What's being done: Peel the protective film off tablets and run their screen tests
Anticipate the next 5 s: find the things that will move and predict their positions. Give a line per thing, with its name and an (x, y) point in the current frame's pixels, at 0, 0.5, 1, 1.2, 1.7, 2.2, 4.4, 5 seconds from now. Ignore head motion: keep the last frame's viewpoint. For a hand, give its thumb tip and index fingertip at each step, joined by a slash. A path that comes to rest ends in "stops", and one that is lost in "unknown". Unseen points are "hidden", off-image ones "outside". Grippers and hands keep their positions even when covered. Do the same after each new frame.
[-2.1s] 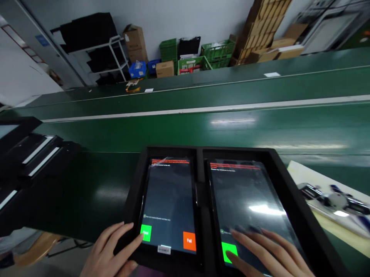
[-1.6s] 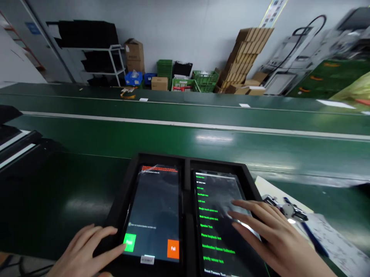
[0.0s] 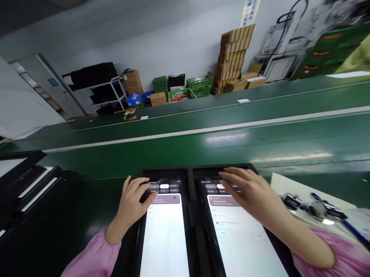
black foam tray with two tablets: (197, 225) (197, 225) (197, 225) (197, 225) (197, 225) (190, 172) (233, 153) (233, 153)
clear protective film: hidden hidden hidden hidden hidden (233, 235) (230, 242) (208, 178)
left hand: (152, 194)/(153, 190) (180, 203)/(178, 186) (179, 207)/(178, 190) (179, 208)/(179, 195) (152, 226)/(152, 201) (131, 194)/(127, 182) (197, 190)/(210, 184) (194, 254)/(202, 243)
right hand: (225, 185)/(220, 178) (258, 199)/(246, 189) (265, 204)/(250, 199) (263, 205)/(249, 198) (299, 237)/(276, 216) unknown

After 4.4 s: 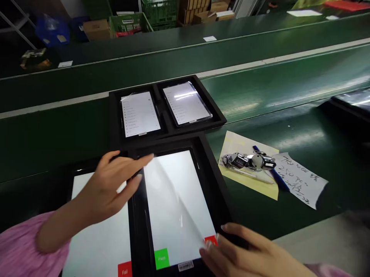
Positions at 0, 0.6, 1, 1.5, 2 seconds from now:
clear protective film: (179, 208) (161, 145) (160, 144) (160, 143) (158, 147)
left hand: (135, 177)/(152, 165) (128, 262)/(142, 238) (115, 219)/(125, 204) (120, 166)/(125, 158) (186, 238)/(191, 214)
right hand: (226, 255)/(200, 248) (182, 136)/(182, 137) stops

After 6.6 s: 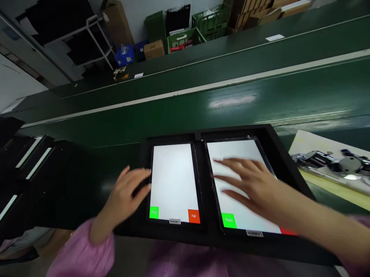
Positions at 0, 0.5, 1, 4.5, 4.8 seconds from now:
left hand: (147, 185)/(151, 173) (150, 209)/(154, 191) (156, 214)/(153, 178) (131, 221)/(136, 201) (140, 195)/(144, 183)
right hand: (223, 186)/(211, 177) (259, 221)/(243, 209) (283, 214)/(269, 178) (270, 235)/(252, 222) (264, 233)/(247, 220)

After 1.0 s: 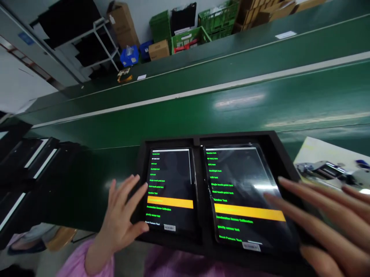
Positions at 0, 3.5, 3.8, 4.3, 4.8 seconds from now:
left hand: (149, 220)/(148, 184) (127, 224)/(132, 205) (137, 199)/(141, 187) (159, 160)/(160, 151) (158, 161)/(160, 155)
right hand: (279, 230)/(264, 191) (265, 249)/(247, 235) (257, 248)/(241, 233) (218, 183)/(214, 173) (220, 158)/(215, 152)

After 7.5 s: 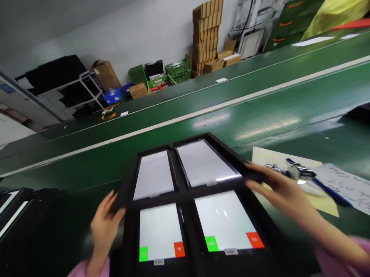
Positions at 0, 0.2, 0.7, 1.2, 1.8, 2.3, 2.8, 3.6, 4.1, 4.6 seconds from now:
black foam tray with two tablets: (180, 171) (172, 141) (224, 130) stops
clear protective film: (227, 222) (227, 222) (227, 222) (227, 222) (220, 206) (210, 176) (201, 167) (195, 163) (229, 233) outside
left hand: (121, 208)/(110, 194) (134, 163)/(131, 161) (144, 181)/(145, 180) (199, 239)/(195, 227) (213, 249)/(209, 260) (195, 162)/(190, 161) (179, 158)/(176, 153) (178, 159)/(172, 153) outside/(215, 269) (143, 183)/(143, 185)

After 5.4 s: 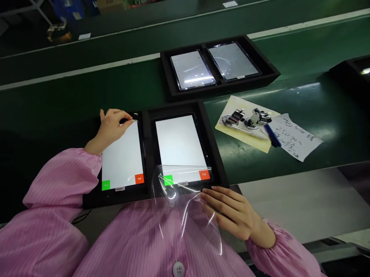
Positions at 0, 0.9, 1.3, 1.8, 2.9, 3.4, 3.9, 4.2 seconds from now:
clear protective film: (185, 208) (186, 150) stops
clear protective film: (122, 154) (121, 187) (112, 186) hidden (97, 92) (96, 104) (103, 138) (123, 155)
left hand: (133, 117)/(131, 122) (100, 227)/(115, 216) (49, 204)/(58, 196) (92, 139)/(98, 136) (96, 133)/(108, 128) (97, 132)/(107, 128) (96, 131)/(105, 126) (95, 149)/(99, 139)
right hand: (216, 211)/(201, 205) (161, 142)/(153, 122) (152, 145)/(148, 149) unknown

